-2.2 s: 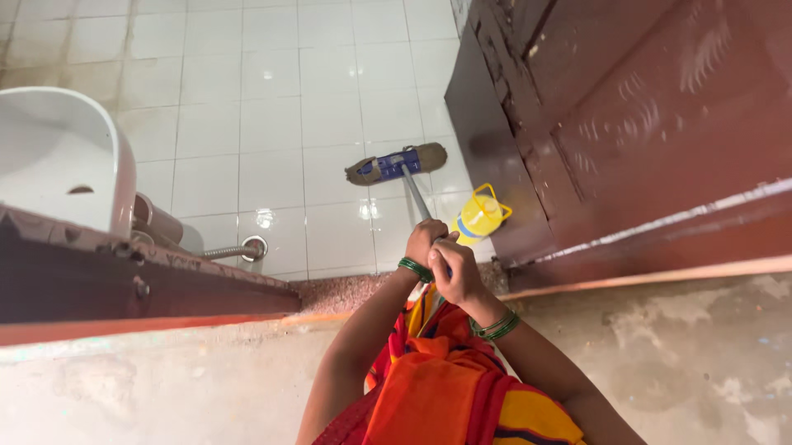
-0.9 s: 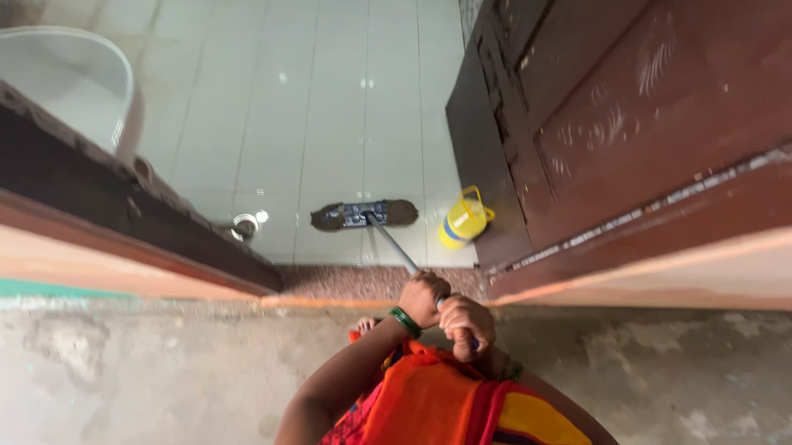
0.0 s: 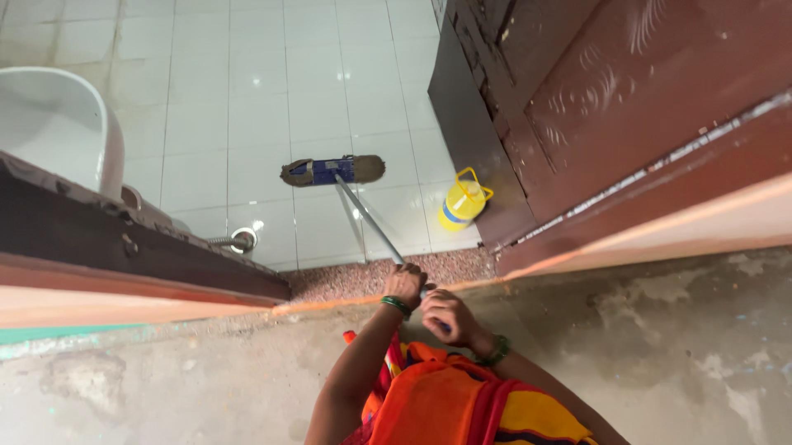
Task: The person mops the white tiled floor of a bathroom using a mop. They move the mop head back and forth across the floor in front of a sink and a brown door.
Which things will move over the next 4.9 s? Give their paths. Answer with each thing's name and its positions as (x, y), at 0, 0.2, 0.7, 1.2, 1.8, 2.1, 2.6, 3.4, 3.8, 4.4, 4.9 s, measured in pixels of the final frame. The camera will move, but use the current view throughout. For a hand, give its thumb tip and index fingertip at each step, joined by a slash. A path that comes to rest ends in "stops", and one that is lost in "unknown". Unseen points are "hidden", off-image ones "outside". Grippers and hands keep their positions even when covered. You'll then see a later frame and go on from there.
blue flat mop with grey handle: (339, 178) (351, 222) (349, 239) (258, 121) (281, 195) (329, 234) (297, 198) (282, 151) (355, 206) (377, 118) (387, 102)
left hand: (429, 286)/(423, 283) (471, 305)/(459, 305) (469, 308)/(459, 297) (349, 193)/(343, 197) (416, 241)/(408, 247) (484, 259)/(468, 258) (424, 250)/(412, 250) (383, 222)/(373, 228) (470, 263)/(458, 272) (421, 221)/(413, 223) (433, 205)/(421, 205)
right hand: (424, 320)/(428, 321) (480, 337)/(478, 344) (488, 317)/(474, 318) (330, 201)/(334, 209) (414, 258)/(415, 270) (487, 261)/(482, 277) (411, 257)/(411, 265) (366, 248)/(367, 253) (462, 286)/(457, 295) (386, 243)/(393, 249) (402, 201)/(400, 208)

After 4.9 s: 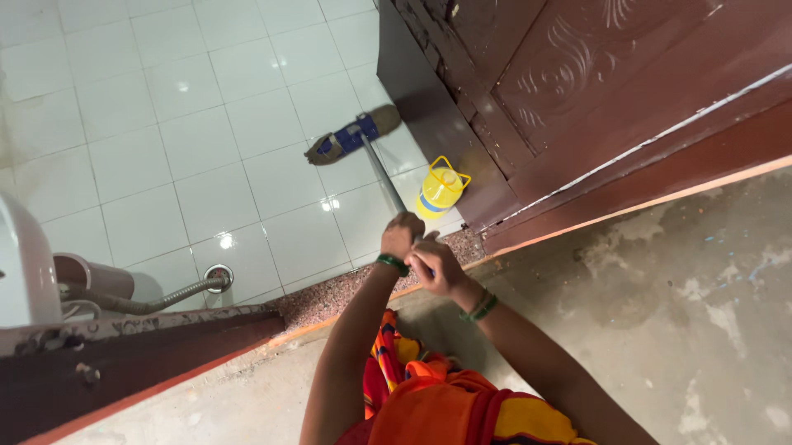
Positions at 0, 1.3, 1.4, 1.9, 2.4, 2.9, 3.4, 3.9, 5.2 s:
blue flat mop with grey handle: (364, 138) (349, 235) (334, 205) (339, 209) (413, 252) (311, 105) (229, 140) (287, 256) (245, 135)
left hand: (434, 232)/(421, 233) (440, 299)/(430, 305) (425, 272)/(416, 275) (446, 260)/(436, 265) (529, 287)/(522, 278) (387, 194)/(381, 194) (341, 182)/(337, 179) (429, 249)/(418, 257) (356, 182)/(346, 185)
right hand: (412, 255)/(411, 261) (439, 353)/(439, 356) (415, 314)/(416, 320) (450, 299)/(447, 304) (564, 303)/(557, 308) (362, 202)/(360, 205) (326, 178)/(332, 192) (437, 277)/(438, 286) (346, 216)/(355, 214)

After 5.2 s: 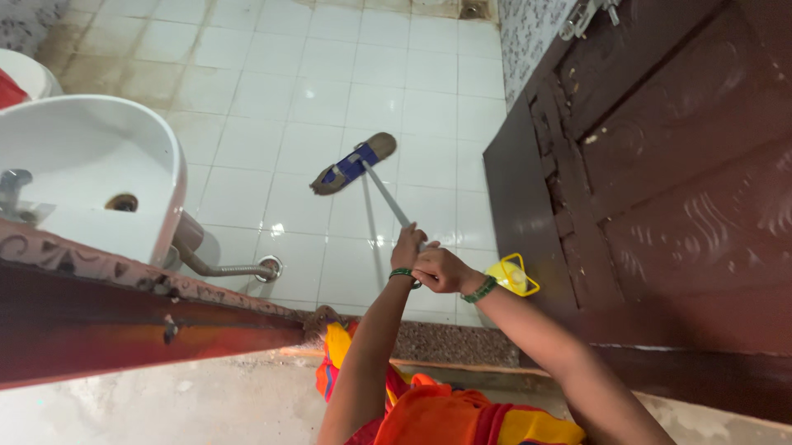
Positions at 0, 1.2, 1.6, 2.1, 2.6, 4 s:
blue flat mop with grey handle: (364, 163) (368, 284) (330, 163) (338, 231) (373, 342) (361, 285)
left hand: (433, 244)/(423, 241) (469, 390)/(463, 375) (389, 259)/(390, 257) (430, 332)/(425, 329) (501, 432)/(494, 415) (497, 386)/(484, 371)
right hand: (416, 276)/(425, 277) outside/(472, 436) (380, 284)/(381, 278) (430, 375)/(435, 377) outside (493, 422)/(494, 424)

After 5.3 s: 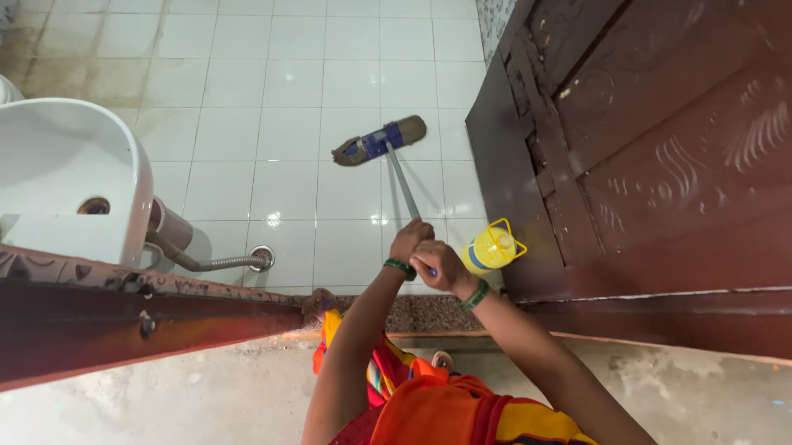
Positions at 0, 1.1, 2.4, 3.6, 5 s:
blue flat mop with grey handle: (389, 146) (464, 205) (464, 308) (368, 242) (261, 171)
left hand: (430, 238)/(429, 237) (504, 311)/(501, 307) (547, 407)/(539, 386) (468, 350)/(464, 339) (367, 268)/(367, 264)
right hand: (413, 258)/(422, 264) (491, 333)/(488, 334) outside (466, 389)/(465, 387) (353, 300)/(356, 300)

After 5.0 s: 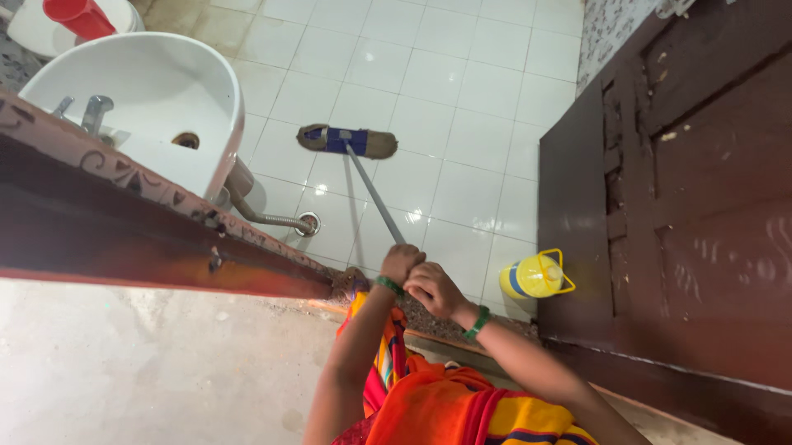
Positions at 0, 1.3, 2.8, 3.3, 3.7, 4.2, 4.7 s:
blue flat mop with grey handle: (350, 148) (317, 129) (514, 340) (452, 182) (445, 196) (479, 353) (475, 210)
left hand: (421, 263)/(421, 259) (389, 213)/(383, 211) outside (472, 297)/(470, 293) (472, 317)/(473, 316) outside/(578, 440) (522, 319)/(510, 307)
right hand: (409, 290)/(410, 291) (371, 244)/(377, 246) outside (460, 323)/(462, 325) (456, 355)/(458, 357) outside (502, 315)/(499, 318)

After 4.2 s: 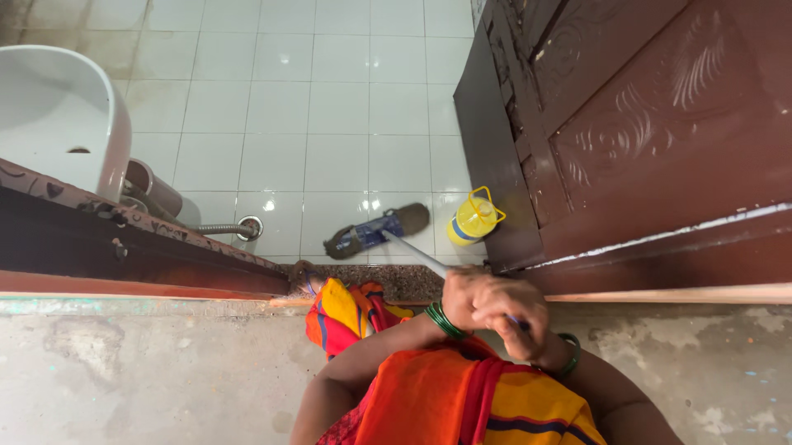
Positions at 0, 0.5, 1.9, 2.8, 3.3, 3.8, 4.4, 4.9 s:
blue flat mop with grey handle: (385, 232) (376, 127) (326, 207) (295, 143) (292, 165) (363, 252) (348, 174) (337, 127)
left hand: (510, 317)/(493, 297) (443, 222)/(433, 216) (450, 280)/(438, 270) (389, 220)/(381, 219) (412, 239)/(403, 236) (524, 301)/(509, 286) (443, 262)/(435, 257) (411, 237)/(402, 234)
right hand: (500, 320)/(484, 317) (410, 208)/(410, 211) (432, 289)/(430, 299) (369, 223)/(372, 232) (400, 243)/(398, 254) (522, 297)/(507, 307) (426, 276)/(434, 281) (382, 264)/(390, 266)

